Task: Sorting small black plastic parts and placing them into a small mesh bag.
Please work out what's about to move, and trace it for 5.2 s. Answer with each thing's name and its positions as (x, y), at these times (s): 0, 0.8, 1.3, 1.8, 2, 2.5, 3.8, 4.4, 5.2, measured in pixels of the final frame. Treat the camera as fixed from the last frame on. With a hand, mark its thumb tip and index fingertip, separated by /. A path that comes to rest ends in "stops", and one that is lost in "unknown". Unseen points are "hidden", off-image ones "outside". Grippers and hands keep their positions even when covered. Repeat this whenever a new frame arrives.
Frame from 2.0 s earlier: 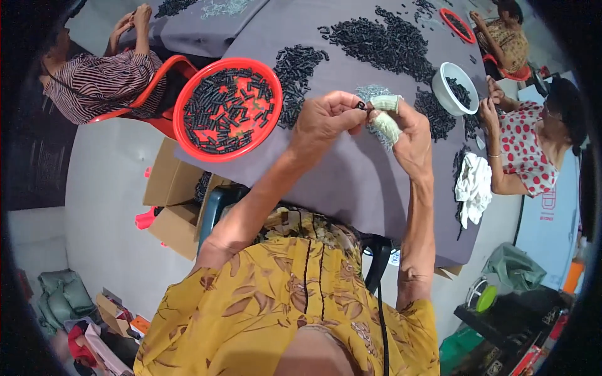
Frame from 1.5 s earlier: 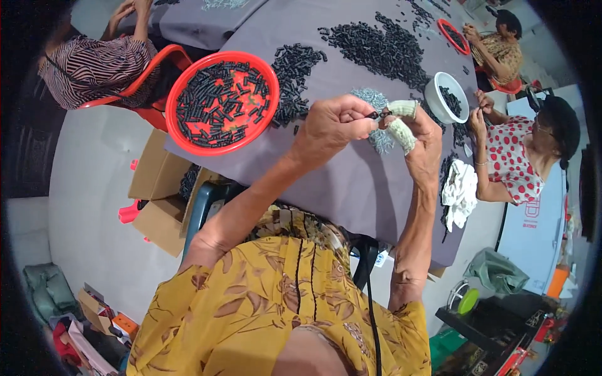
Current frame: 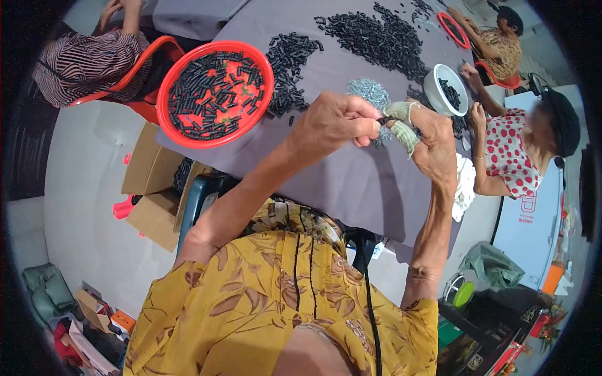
small black plastic tube: (383, 120) (380, 106) (381, 108) (378, 113) (378, 115) (379, 122) hidden hidden hidden
left hand: (376, 127)/(379, 124) (373, 111)/(375, 110) (375, 108)/(378, 113) (368, 106)/(378, 112) (367, 108)/(378, 110) (369, 116)/(378, 118) (246, 102)/(245, 96) (315, 111)/(312, 109) (340, 115)/(339, 114)
right hand: (398, 129)/(393, 114) (386, 128)/(393, 100) (387, 127)/(391, 112) (369, 125)/(386, 109) (368, 127)/(384, 112) (372, 134)/(385, 122) (346, 148)/(349, 142) (348, 147)/(349, 139) (350, 144)/(354, 135)

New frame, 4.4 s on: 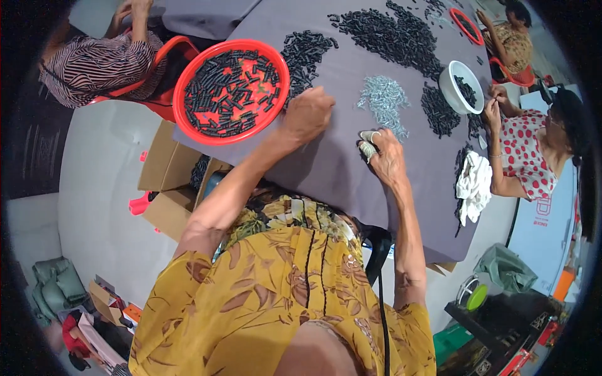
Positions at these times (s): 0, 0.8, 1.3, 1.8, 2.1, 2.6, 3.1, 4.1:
small black plastic tube: hidden hidden (326, 110) (326, 110) (326, 110) (350, 100) (388, 111) (352, 67)
left hand: (331, 108)/(328, 106) (357, 112)/(356, 112) (367, 131)/(368, 136) (313, 98)/(314, 97) (318, 101)/(318, 98) (347, 105)/(347, 98) (382, 117)/(386, 107) (349, 71)/(353, 66)
right hand: (364, 144)/(365, 136) (367, 142)/(370, 133) (374, 143)/(375, 136) (378, 138)/(375, 137) (377, 139)/(374, 137) (377, 135)/(375, 133) (402, 121)/(404, 112) (380, 116)/(375, 107)

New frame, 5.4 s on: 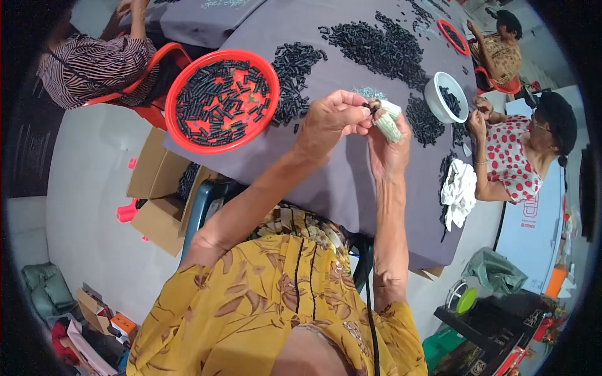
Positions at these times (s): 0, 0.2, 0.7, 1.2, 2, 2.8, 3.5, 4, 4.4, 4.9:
small black plastic tube: (368, 107) (370, 109) (380, 119) (388, 122) (381, 123) (383, 120) (378, 124) (375, 129) (375, 134) (376, 140)
left hand: (364, 111)/(364, 103) (366, 113)/(365, 106) (375, 121)/(378, 114) (376, 125)/(380, 119) (375, 128)/(380, 120) (374, 123)/(378, 118) (369, 123)/(373, 123) (366, 125)/(373, 130) (366, 129)/(373, 129) (370, 134)/(374, 139)
right hand: (383, 113)/(379, 105) (380, 118)/(379, 108) (397, 119)/(395, 108) (395, 124)/(394, 112) (387, 125)/(388, 122) (381, 137)/(395, 117) (376, 136)/(387, 130) (368, 138)/(388, 134) (365, 142)/(384, 134) (367, 148)/(386, 148)

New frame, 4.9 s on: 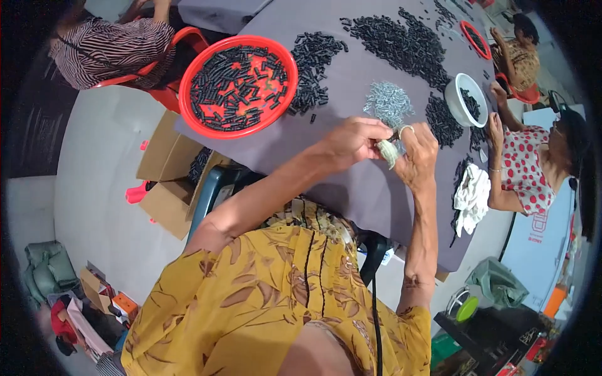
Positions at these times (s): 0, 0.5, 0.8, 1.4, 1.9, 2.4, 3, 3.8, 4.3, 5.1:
left hand: (388, 129)/(392, 135) (389, 131)/(392, 136) (373, 117)/(374, 120) (275, 91)/(271, 86) (329, 126)/(328, 116) (325, 133)/(326, 110) (340, 142)/(345, 124) (356, 136)/(360, 120) (351, 121)/(355, 114) (370, 144)/(370, 142)
right hand: (384, 143)/(404, 145) (385, 141)/(400, 140) (377, 140)/(392, 128) (360, 154)/(370, 153) (364, 151)/(369, 149) (364, 150)/(367, 149) (364, 149)/(368, 149) (368, 151)/(368, 149) (364, 150)/(369, 150) (378, 151)/(377, 138)

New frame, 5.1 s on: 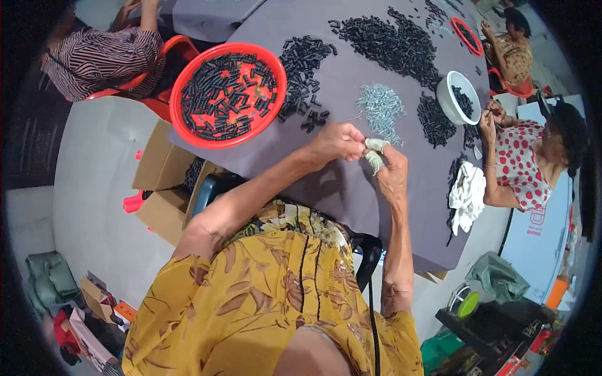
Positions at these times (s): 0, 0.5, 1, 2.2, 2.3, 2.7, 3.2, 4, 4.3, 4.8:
small black plastic tube: hidden hidden hidden (369, 113) (373, 116) (376, 125) (370, 128) (361, 122) stops
left hand: (363, 147)/(362, 145) (338, 126)/(337, 125) (326, 108)/(320, 107) (364, 113)/(368, 109) (366, 116)/(369, 111) (371, 130)/(378, 115) (367, 134)/(374, 114) (360, 124)/(364, 111) (357, 125)/(361, 114) (356, 124)/(361, 117)
right hand: (370, 154)/(369, 142) (370, 157)/(367, 155) (370, 154)/(367, 152) (374, 152)/(371, 150) unknown

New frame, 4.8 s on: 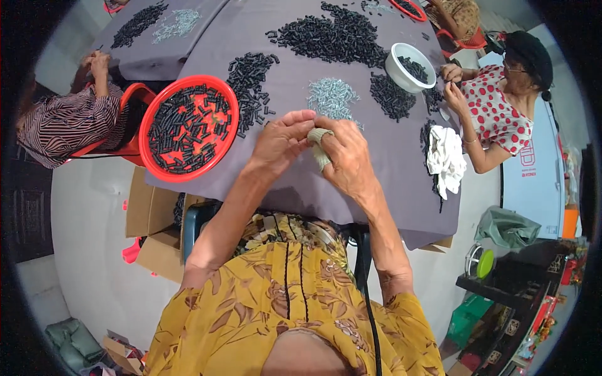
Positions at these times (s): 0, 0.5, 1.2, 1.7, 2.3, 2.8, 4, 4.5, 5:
small black plastic tube: (313, 122) (308, 120) (325, 126) (328, 129) (327, 129) (327, 130) (327, 142) (308, 154) (298, 155)
left hand: (307, 122)/(311, 114) (304, 122)/(308, 109) (321, 133)/(323, 113) (325, 137)/(329, 116) (325, 137)/(328, 117) (324, 137)/(328, 116) (325, 146)/(328, 145) (305, 158)/(309, 158) (292, 156)/(299, 154)
right hand: (324, 155)/(319, 139) (325, 156)/(319, 141) (349, 130)/(345, 118) (343, 129)/(341, 119) (344, 131)/(342, 121) (341, 132)/(337, 122) (344, 141)/(335, 126) (314, 139)/(309, 138) (314, 137)/(310, 140)

